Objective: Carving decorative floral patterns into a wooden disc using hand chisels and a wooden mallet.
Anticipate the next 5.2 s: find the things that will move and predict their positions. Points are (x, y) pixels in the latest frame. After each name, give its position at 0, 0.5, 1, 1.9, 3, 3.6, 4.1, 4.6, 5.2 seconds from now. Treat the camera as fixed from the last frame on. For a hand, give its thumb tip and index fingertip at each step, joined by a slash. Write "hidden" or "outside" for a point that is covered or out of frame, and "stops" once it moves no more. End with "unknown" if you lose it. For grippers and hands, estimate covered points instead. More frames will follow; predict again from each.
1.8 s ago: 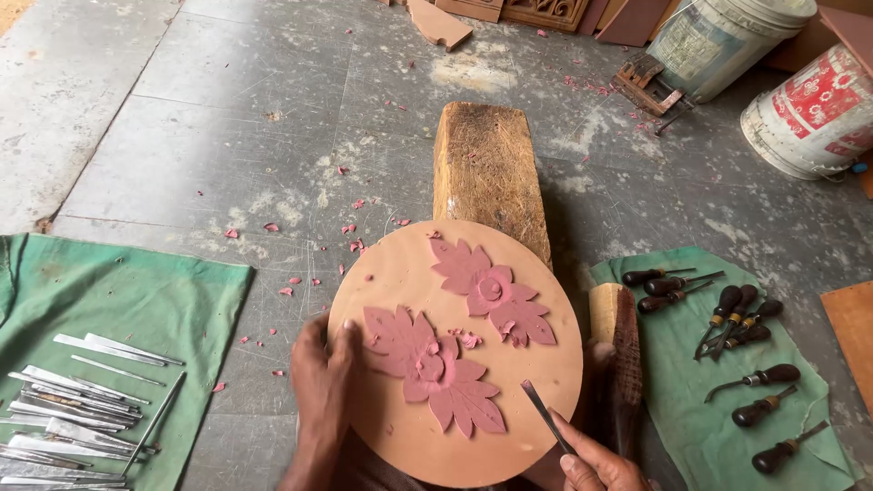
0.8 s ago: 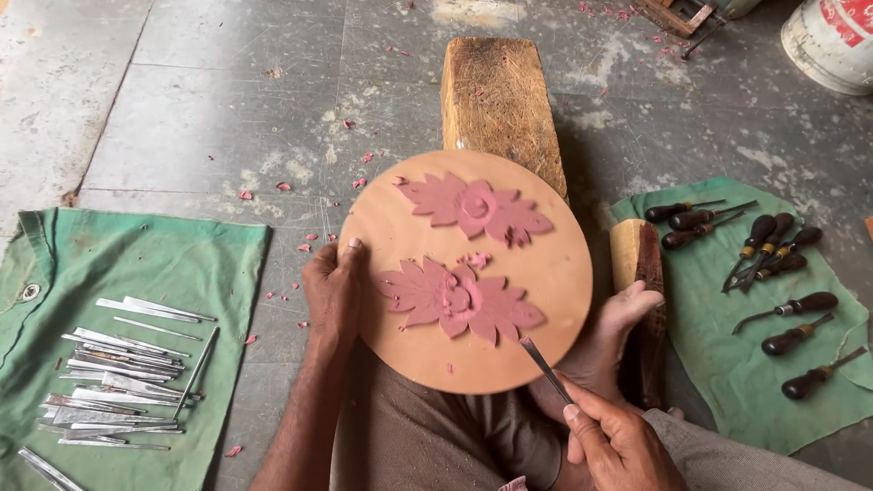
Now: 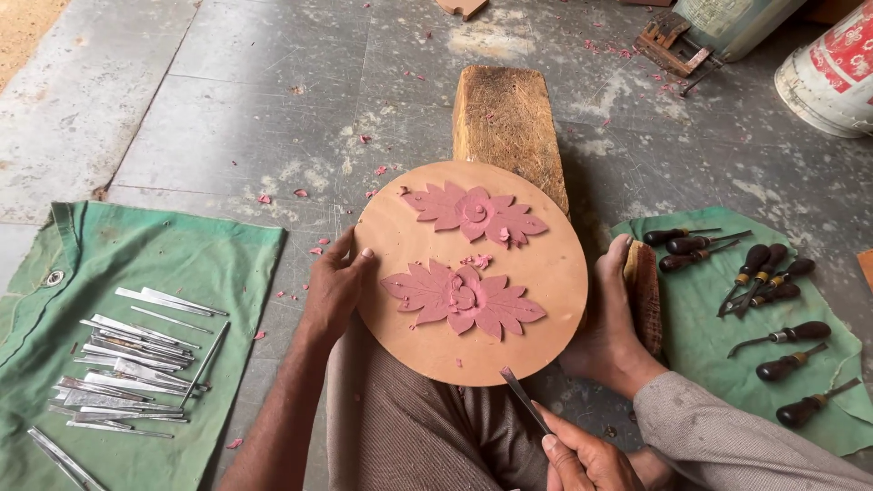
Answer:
round wooden disc with pink floral carvings: (469, 273) (466, 276) (445, 289) (446, 281) (452, 285) (448, 284) (452, 282) (451, 287) (446, 287)
steel chisel with dark wooden handle: (537, 416) (525, 397) (509, 369) (498, 378) (489, 365) (480, 355) (493, 368) (481, 361) (495, 366)
left hand: (367, 250)/(353, 225) (359, 249)/(352, 225) (485, 370)/(362, 294) (480, 352)/(371, 303) (476, 355)/(371, 306) (473, 350)/(371, 302) (482, 359)/(374, 304) (470, 352)/(374, 305) (480, 356)/(370, 302)
right hand: (550, 443)/(531, 407) (534, 423)/(520, 393) (533, 402)/(507, 347) (557, 426)/(515, 389) (545, 431)/(512, 374) (534, 417)/(493, 357) (542, 422)/(502, 364) (531, 427)/(498, 369) (547, 441)/(512, 378)

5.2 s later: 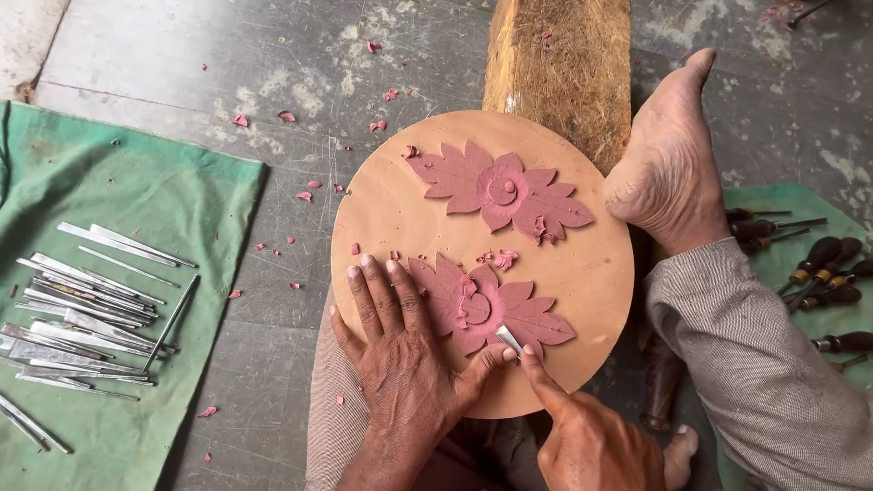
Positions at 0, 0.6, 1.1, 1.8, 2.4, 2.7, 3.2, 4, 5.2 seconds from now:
round wooden disc with pink floral carvings: (483, 263) (484, 263) (485, 264) (492, 292) (493, 337) (494, 332) (497, 332) stops
steel chisel with dark wooden handle: (518, 349) (510, 342) (555, 296) (551, 359) (538, 342) (523, 330) (520, 315) (522, 299) (519, 330)
left hand: (511, 350)/(390, 267) (504, 346)/(388, 268) (509, 353)/(383, 261) (380, 251)/(334, 213) (538, 322)/(413, 193) (528, 320)/(416, 192) (528, 307)/(415, 201) (523, 297)/(415, 203) (519, 296)/(423, 202)
right hand: (564, 442)/(535, 365) (558, 425)/(523, 350) (598, 361)/(571, 299) (592, 398)/(571, 345) (541, 373)/(534, 318) (544, 377)/(530, 326) (539, 366)/(518, 319) (552, 352)/(527, 307) (525, 348)/(515, 307)

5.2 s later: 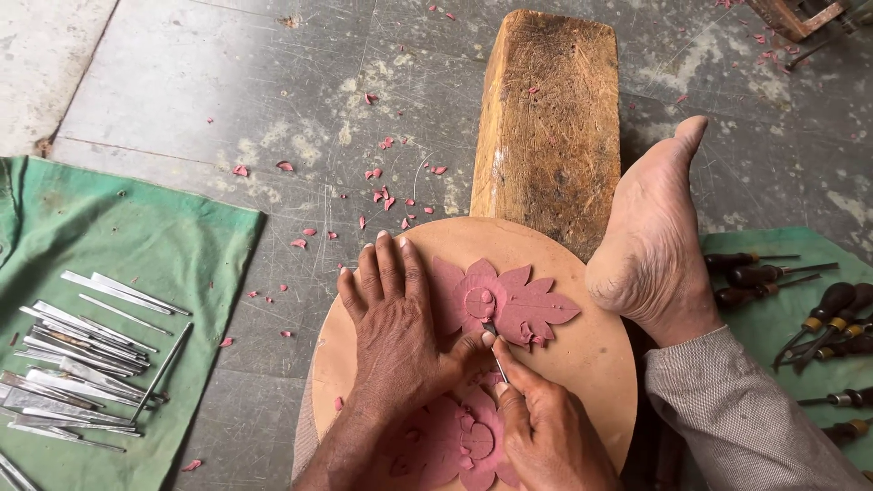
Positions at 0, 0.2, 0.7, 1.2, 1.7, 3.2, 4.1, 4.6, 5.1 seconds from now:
steel chisel with dark wooden handle: (501, 371) (504, 381) (493, 369) (513, 374) (503, 344) (498, 330) (500, 319) (516, 332) (512, 328)
left hand: (492, 337)/(396, 244) (495, 347)/(398, 244) (478, 325)/(398, 243) (509, 354)/(396, 239) (504, 353)/(392, 238) (497, 338)/(388, 237) (503, 335)/(386, 234) (512, 338)/(384, 237) (511, 337)/(386, 236)
right hand: (505, 390)/(498, 346) (511, 397)/(500, 354) (495, 390)/(489, 344) (518, 400)/(512, 347) (525, 401)/(510, 348) (522, 375)/(508, 332) (541, 356)/(508, 310) (558, 392)/(530, 333) (561, 399)/(524, 332)

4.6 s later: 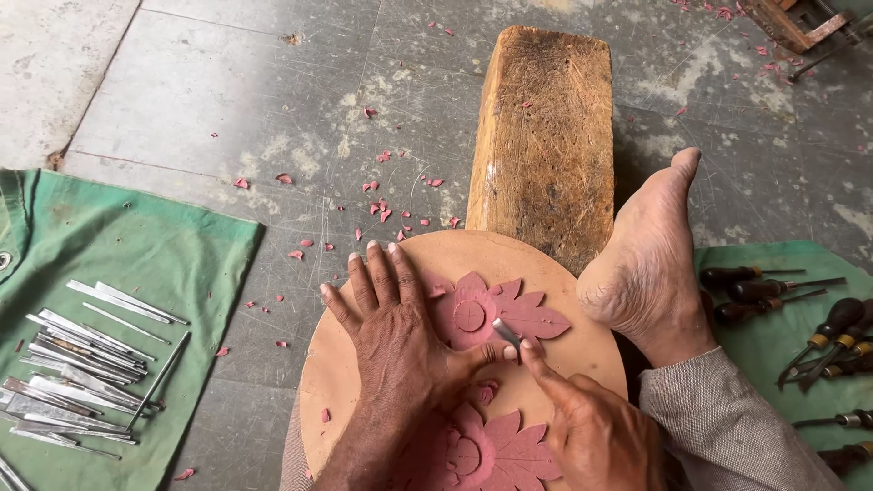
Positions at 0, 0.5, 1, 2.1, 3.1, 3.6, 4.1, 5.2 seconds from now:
round wooden disc with pink floral carvings: (462, 389) (462, 387) (465, 388) (465, 391) (476, 388) (476, 388) (481, 385) (517, 390)
steel chisel with dark wooden handle: (516, 341) (511, 337) (517, 337) (533, 294) (534, 400) (504, 392) (482, 381) (497, 381)
left hand: (509, 347)/(383, 245) (508, 346)/(384, 245) (512, 349)/(385, 245) (514, 355)/(381, 245) (453, 337)/(362, 234) (499, 369)/(386, 243) (487, 344)/(390, 248) (502, 351)/(408, 274)
right hand: (558, 403)/(529, 341) (560, 410)/(524, 341) (567, 412)/(533, 348) (587, 334)/(542, 302) (534, 431)/(526, 385) (504, 420)/(497, 370) (474, 387)/(483, 346) (491, 388)/(504, 345)

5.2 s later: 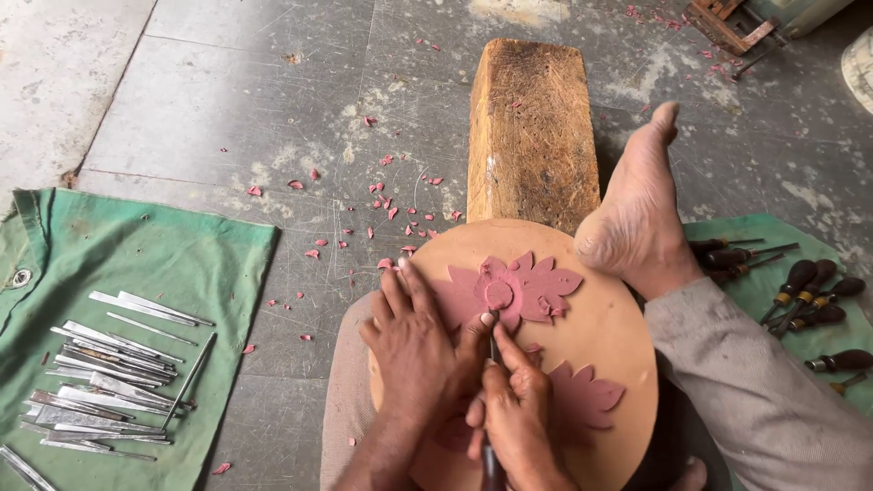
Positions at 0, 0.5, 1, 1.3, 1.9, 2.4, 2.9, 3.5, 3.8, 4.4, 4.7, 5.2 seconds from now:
round wooden disc with pink floral carvings: (513, 360) (548, 376) (555, 369) (562, 369) (563, 374) (578, 379) (590, 380) stops
steel chisel with dark wooden handle: (492, 357) (539, 398) (542, 402) (531, 394) (531, 393) (564, 413) (561, 418) (553, 406) (554, 412) (580, 392) (565, 405) (561, 389)
left hand: (496, 326)/(404, 265) (536, 376)/(418, 288) (536, 371)/(426, 277) (527, 360)/(429, 281) (527, 362)/(432, 286) (529, 373)/(442, 317) (563, 388)/(455, 292) (548, 376)/(456, 292) (554, 381)/(459, 291) (521, 344)/(452, 286) (563, 382)/(455, 287) (530, 350)/(455, 288)
right hand: (488, 363)/(496, 325) (544, 423)/(536, 379) (550, 434)/(530, 379) (530, 416)/(522, 365) (526, 412)/(521, 365) (566, 436)/(560, 381) (558, 439)/(552, 396) (546, 423)/(544, 376) (550, 427)/(545, 382) (567, 404)/(576, 348) (562, 422)/(556, 372) (553, 401)/(563, 348)

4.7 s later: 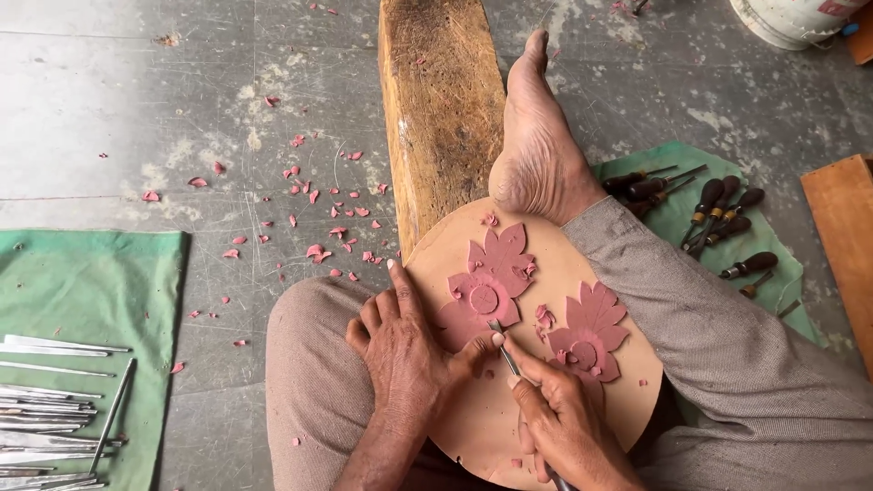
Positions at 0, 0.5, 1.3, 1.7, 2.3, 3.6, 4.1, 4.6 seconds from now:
round wooden disc with pink floral carvings: (531, 340) (533, 339) (520, 339) (470, 338) (436, 277) (428, 320) stops
steel chisel with dark wooden handle: (511, 366) (503, 352) (564, 345) (619, 411) (595, 412) (499, 409) (490, 390) (503, 408)
left hand: (504, 344)/(386, 270) (471, 319)/(387, 270) (448, 306)/(382, 255) (410, 261)/(382, 202) (322, 201)/(324, 208) (510, 355)/(393, 264) (499, 341)/(392, 267) (512, 360)/(392, 262)
right hand: (510, 382)/(500, 335) (495, 365)/(501, 311) (560, 366)/(574, 302) (614, 425)/(611, 367) (586, 434)/(581, 373) (506, 436)/(494, 381) (489, 408)/(482, 364) (513, 434)/(502, 378)

